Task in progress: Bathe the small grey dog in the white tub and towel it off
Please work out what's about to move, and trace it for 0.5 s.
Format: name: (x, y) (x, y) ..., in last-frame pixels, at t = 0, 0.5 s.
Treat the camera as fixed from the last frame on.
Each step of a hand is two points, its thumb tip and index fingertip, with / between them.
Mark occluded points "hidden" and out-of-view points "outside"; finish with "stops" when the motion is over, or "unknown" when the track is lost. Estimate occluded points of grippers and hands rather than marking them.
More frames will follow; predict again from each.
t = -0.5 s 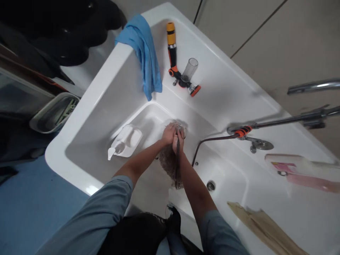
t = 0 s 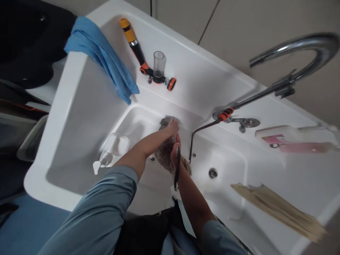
right hand: (172, 140)/(167, 133) (187, 141)/(183, 134)

